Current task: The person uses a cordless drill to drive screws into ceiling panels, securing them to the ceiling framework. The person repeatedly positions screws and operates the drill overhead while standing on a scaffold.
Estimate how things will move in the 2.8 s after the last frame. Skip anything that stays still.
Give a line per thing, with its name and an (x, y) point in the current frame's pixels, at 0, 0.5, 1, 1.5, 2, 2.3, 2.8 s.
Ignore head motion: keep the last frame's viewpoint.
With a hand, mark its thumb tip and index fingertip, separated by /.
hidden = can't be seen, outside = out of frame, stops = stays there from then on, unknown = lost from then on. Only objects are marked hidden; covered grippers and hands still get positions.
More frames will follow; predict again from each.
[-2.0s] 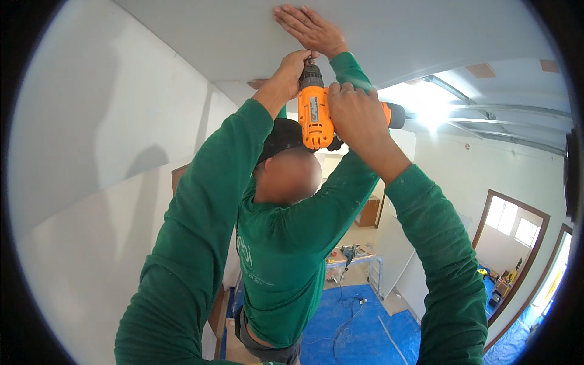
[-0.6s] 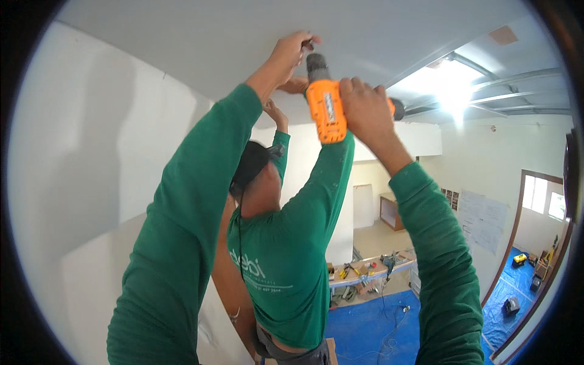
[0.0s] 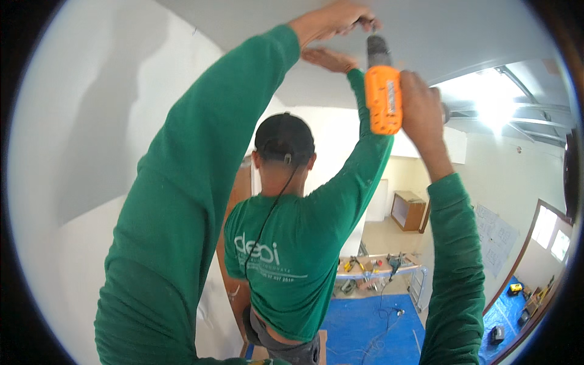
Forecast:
orange cordless drill: (383, 94) (361, 95) (363, 91) (362, 89) (358, 86) stops
small black screw: (370, 23) (354, 25) (359, 18) (359, 20) (357, 18) (360, 9) (361, 11)
left hand: (368, 10)/(371, 21) (356, 12)/(364, 25) (359, 10)/(369, 23) (359, 10)/(368, 21) (355, 15)/(355, 24) outside outside
right hand: (394, 90)/(397, 76) (376, 91)/(383, 83) (377, 91)/(385, 85) (367, 93)/(379, 85) (357, 93)/(371, 81) (352, 90)/(368, 79) (343, 89)/(364, 74)

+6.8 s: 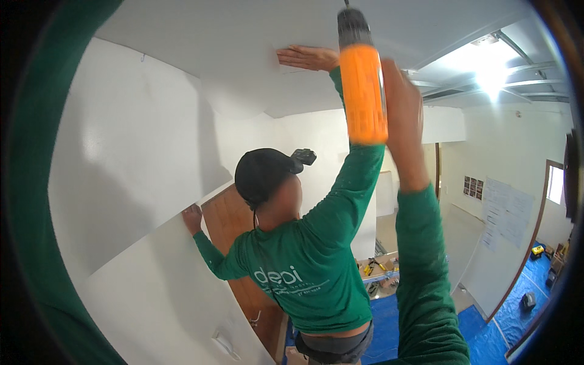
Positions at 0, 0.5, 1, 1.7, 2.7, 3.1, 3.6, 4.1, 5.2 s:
orange cordless drill: (362, 88) (410, 246) outside (381, 357) outside (417, 272) (374, 114) (350, 127) (343, 144)
small black screw: hidden hidden hidden hidden hidden hidden (330, 41) (325, 42) outside
right hand: (365, 86)/(374, 66) (398, 231)/(407, 223) (352, 347)/(353, 351) (359, 345)/(361, 342) (369, 360)/(374, 356) (404, 260)/(422, 234) (381, 116)/(387, 98) (356, 130)/(361, 114) (340, 139)/(352, 120)

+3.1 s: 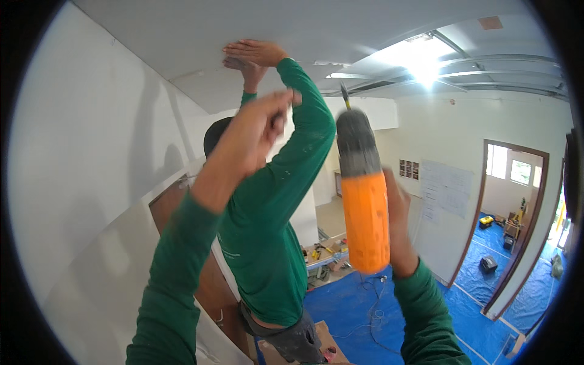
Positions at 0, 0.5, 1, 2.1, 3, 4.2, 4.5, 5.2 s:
orange cordless drill: (365, 208) (310, 96) (288, 110) (284, 123) (277, 109) (280, 91) (282, 88) (285, 86)
small black screw: hidden (273, 38) (269, 38) outside (258, 36) (272, 34) (273, 33) (285, 36)
left hand: (286, 94)/(292, 100) (268, 34)/(270, 38) (268, 36)/(268, 39) outside (262, 31)/(258, 37) (274, 29)/(273, 35) (274, 27)/(275, 32) (310, 85)/(283, 89)
right hand: (351, 199)/(362, 177) (316, 98)/(321, 83) (293, 113)/(298, 99) (281, 119)/(291, 102) (278, 114)/(286, 99) (280, 96)/(290, 81) stops

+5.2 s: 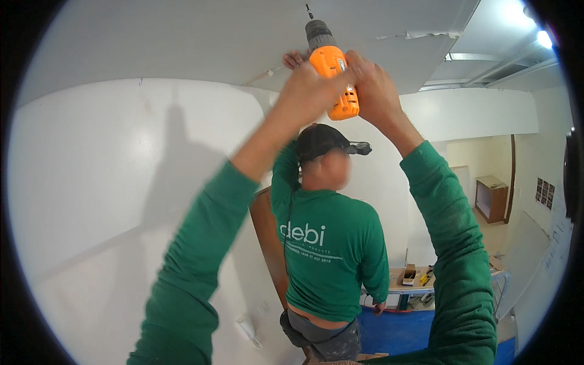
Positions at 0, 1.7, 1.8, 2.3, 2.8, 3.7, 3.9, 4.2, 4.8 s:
orange cordless drill: (332, 73) (320, 71) (320, 70) (323, 65) (323, 63) (320, 65) (321, 67) (322, 71) (386, 275)
small black screw: (308, 7) (299, 15) (299, 14) (300, 10) hidden hidden hidden hidden (287, 9)
left hand: (357, 65)/(333, 78) (340, 69)/(330, 80) (341, 67)/(331, 77) (342, 61)/(331, 69) (341, 62)/(331, 71) (334, 61)/(330, 73) (331, 60)/(332, 71) (328, 57)/(332, 69) (322, 305)/(331, 311)
right hand: (340, 85)/(346, 64) (331, 80)/(338, 62) (332, 77)/(339, 60) (333, 73)/(342, 55) (334, 72)/(342, 54) (333, 73)/(339, 52) (334, 75)/(341, 53) (334, 79)/(341, 56) (373, 269)/(391, 253)

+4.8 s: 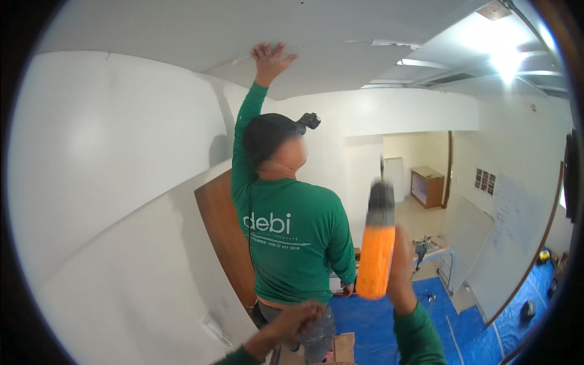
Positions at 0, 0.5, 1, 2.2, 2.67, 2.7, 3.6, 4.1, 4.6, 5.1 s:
orange cordless drill: (377, 250) outside outside outside outside outside (367, 101) (330, 42) (316, 26) (309, 10)
small black screw: hidden hidden hidden (222, 288) (271, 285) (276, 286) outside outside outside outside
left hand: (304, 292)/(313, 297) outside outside (202, 281)/(225, 291) (254, 262)/(278, 275) (257, 262)/(280, 274) outside outside outside (399, 46)/(311, 64)
right hand: (364, 246)/(378, 231) (342, 364)/(334, 364) outside outside outside/(314, 359) outside/(316, 357) (354, 104)/(370, 70) (316, 57)/(341, 23) (304, 46)/(328, 15) (307, 38)/(333, 19)

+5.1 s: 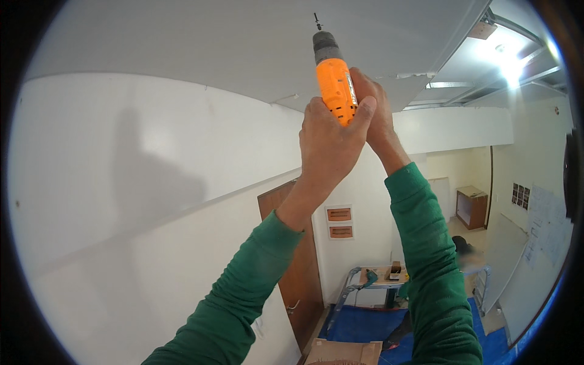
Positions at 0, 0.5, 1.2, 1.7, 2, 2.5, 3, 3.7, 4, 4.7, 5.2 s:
orange cordless drill: (335, 86) (336, 80) (336, 79) (336, 75) (335, 75) (334, 72) (334, 70) (337, 70) (336, 71) (347, 77) (378, 340)
left hand: (371, 106)/(338, 115) (361, 101)/(336, 103) (363, 100)/(336, 104) (365, 98)/(337, 104) (365, 97)/(336, 103) (360, 92)/(336, 99) (360, 93)/(335, 99) (362, 93)/(340, 100) (362, 94)/(341, 102) (369, 103)/(347, 112) (296, 359)/(294, 364)
right hand: (337, 98)/(349, 86) (339, 95)/(351, 80) (339, 96)/(351, 78) (341, 96)/(352, 78) (341, 96)/(351, 77) (340, 90)/(350, 74) (341, 86)/(351, 70) (345, 85)/(354, 65) (346, 83)/(355, 67) (360, 85)/(368, 71) (364, 342)/(370, 338)

